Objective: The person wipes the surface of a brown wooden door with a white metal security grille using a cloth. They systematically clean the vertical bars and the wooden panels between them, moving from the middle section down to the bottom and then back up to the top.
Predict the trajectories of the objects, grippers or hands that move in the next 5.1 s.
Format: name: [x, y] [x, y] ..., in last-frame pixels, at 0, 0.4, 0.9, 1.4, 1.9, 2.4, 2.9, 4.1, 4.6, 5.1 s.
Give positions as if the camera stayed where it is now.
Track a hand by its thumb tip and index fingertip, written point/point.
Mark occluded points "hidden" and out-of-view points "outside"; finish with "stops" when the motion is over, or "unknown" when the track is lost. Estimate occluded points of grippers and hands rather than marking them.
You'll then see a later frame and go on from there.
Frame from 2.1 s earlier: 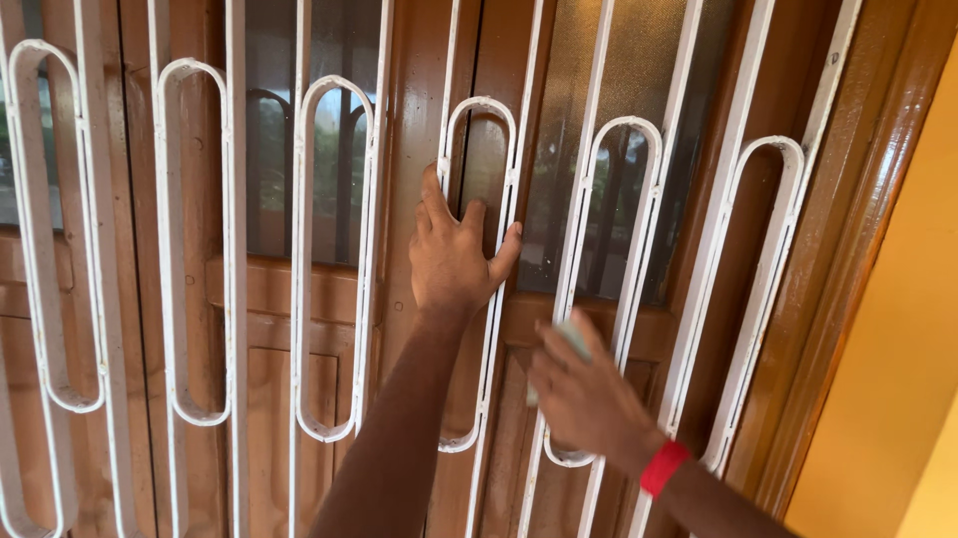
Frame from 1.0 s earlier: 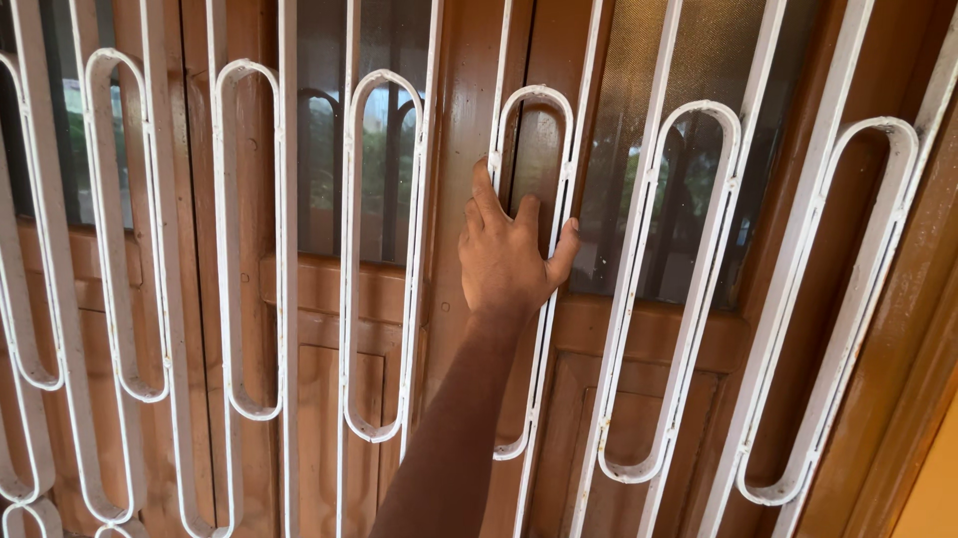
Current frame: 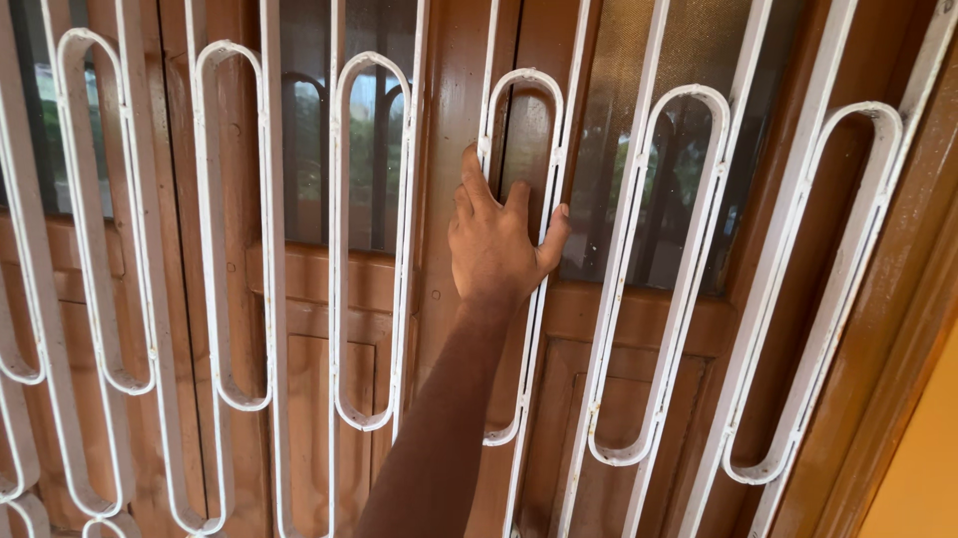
pale green cloth: hidden [551, 333] [524, 517] [552, 292] [528, 409] [570, 195] [526, 453] [530, 471] outside outside
left hand: [557, 207]/[515, 197] [569, 216]/[528, 191] [489, 385]/[492, 365] [477, 394]/[490, 353] [413, 271]/[419, 219] [411, 297]/[416, 241] [409, 297]/[416, 250] [408, 296]/[413, 263] [411, 296]/[417, 268] [410, 292]/[418, 272]
right hand: [523, 407]/[530, 390] [535, 351]/[538, 325] [511, 531]/[523, 517] [539, 308]/[544, 280] [510, 413]/[522, 382] [554, 213]/[552, 208] [511, 453]/[512, 441] [532, 475]/[534, 470] outside/[512, 531] outside

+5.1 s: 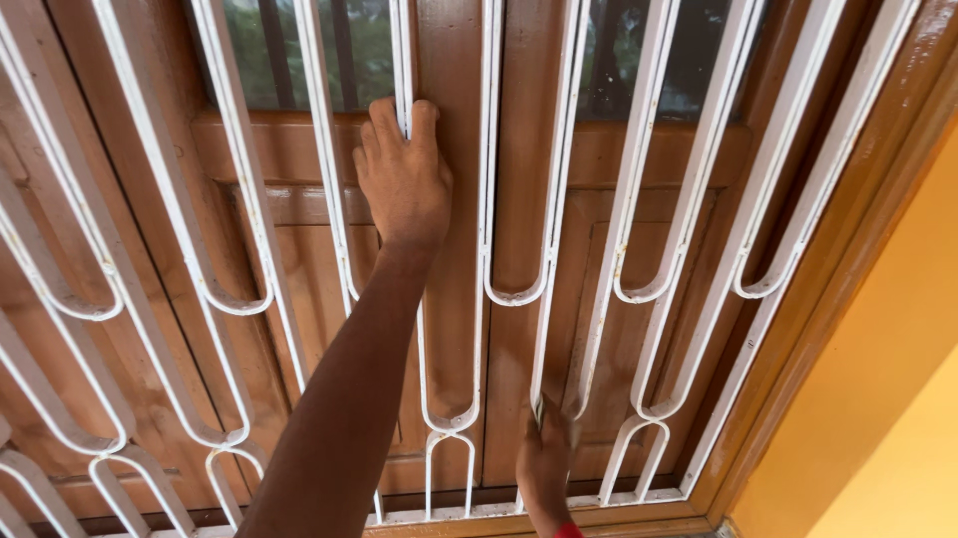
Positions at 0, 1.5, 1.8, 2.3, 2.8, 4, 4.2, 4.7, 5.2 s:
pale green cloth: [539, 411] [544, 400] [589, 418] [541, 424] [545, 409] [638, 211] [635, 244] [575, 423] [557, 252]
right hand: [530, 415]/[541, 389] [534, 414]/[541, 389] [573, 448]/[553, 409] [539, 434]/[540, 397] [527, 426]/[533, 400] [645, 284]/[598, 245] [629, 300]/[594, 266] [547, 446]/[542, 406] [555, 266]/[550, 244]

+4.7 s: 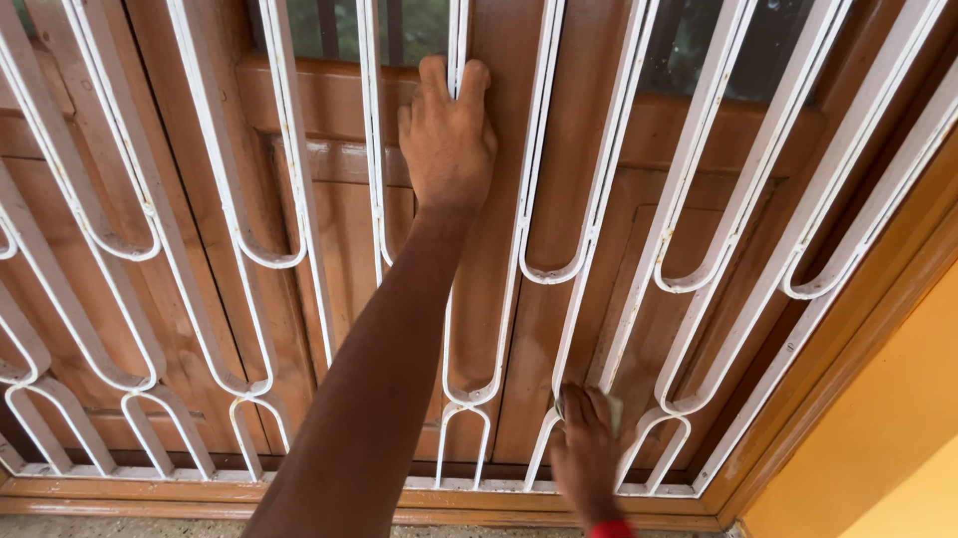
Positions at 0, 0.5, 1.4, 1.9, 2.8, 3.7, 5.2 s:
pale green cloth: [599, 408] [600, 230] [558, 389] [562, 389] [593, 268] [622, 159] [600, 399]
right hand: [568, 429]/[565, 388] [597, 245]/[593, 222] [553, 413]/[562, 378] [550, 406]/[559, 383] [582, 286]/[593, 257] [606, 186]/[626, 160] [579, 421]/[570, 386]

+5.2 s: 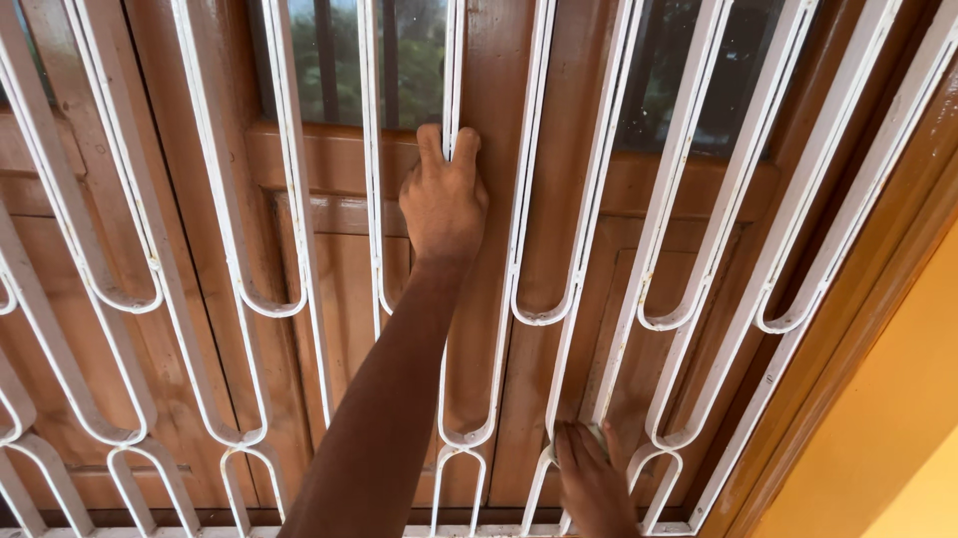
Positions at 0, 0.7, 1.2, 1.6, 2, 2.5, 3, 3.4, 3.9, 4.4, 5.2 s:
pale green cloth: [590, 438] [595, 431] [550, 438] [555, 430] [580, 441] [571, 344] [552, 395] [583, 299] [545, 403] [585, 238] [574, 236]
right hand: [570, 461]/[560, 425] [578, 456]/[564, 429] [543, 448]/[554, 412] [542, 444]/[552, 419] [559, 466]/[553, 421] [563, 358]/[556, 353] [565, 375]/[545, 375] [598, 273]/[568, 272] [563, 385]/[540, 386] [606, 205]/[566, 210] [592, 192]/[572, 211]

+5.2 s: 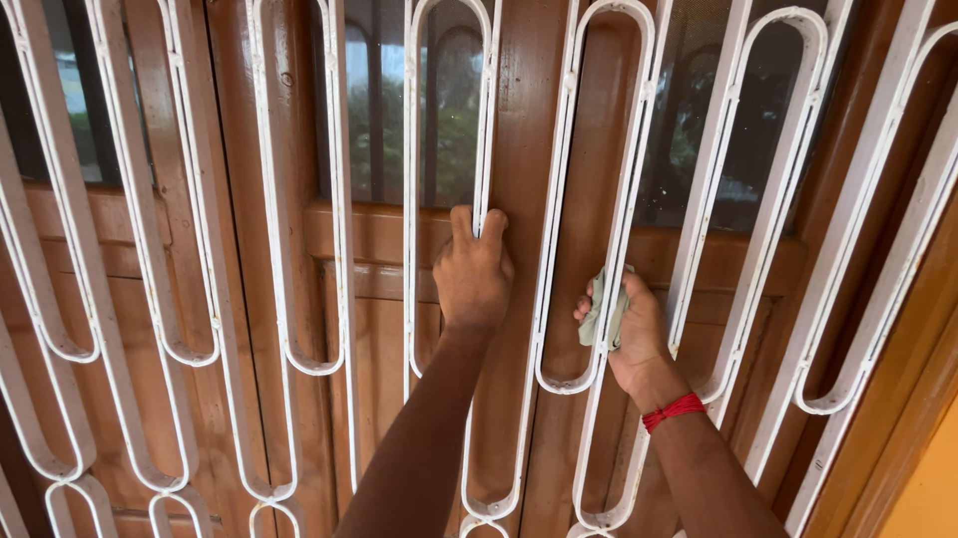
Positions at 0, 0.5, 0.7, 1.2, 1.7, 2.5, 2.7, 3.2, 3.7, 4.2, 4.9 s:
pale green cloth: [603, 309] [588, 381] [586, 387] [586, 425] [578, 463] [597, 409] [586, 429] [601, 420] [578, 367] [592, 456] [612, 395]
right hand: [620, 268]/[600, 285] [614, 347]/[585, 359] [610, 370]/[578, 373] [606, 397]/[582, 411] [599, 430]/[570, 441] [611, 372]/[581, 382] [599, 424]/[581, 424] [576, 438]/[595, 417] [582, 403]/[590, 350] [611, 493]/[569, 462] [609, 469]/[579, 422]

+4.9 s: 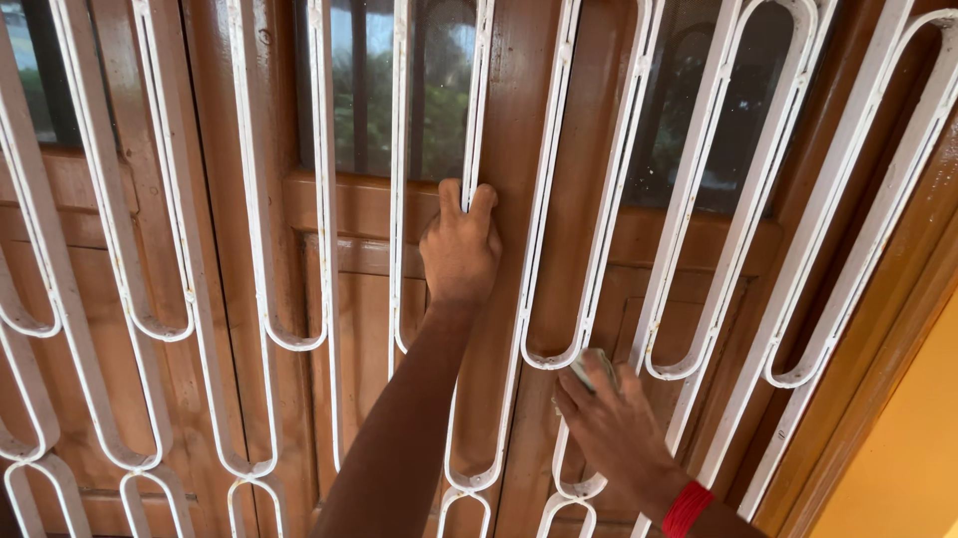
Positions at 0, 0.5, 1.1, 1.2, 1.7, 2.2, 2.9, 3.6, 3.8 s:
pale green cloth: [593, 369] [563, 475] [572, 403] [564, 442] [557, 495] [579, 491] [593, 490] [586, 487] [579, 491]
right hand: [589, 440]/[561, 396] [556, 491]/[556, 480] [578, 441]/[591, 401] [571, 456]/[582, 412] [575, 483]/[576, 462] [595, 479]/[595, 451] [593, 473]/[600, 458] [580, 464]/[587, 453] [564, 465]/[571, 454]

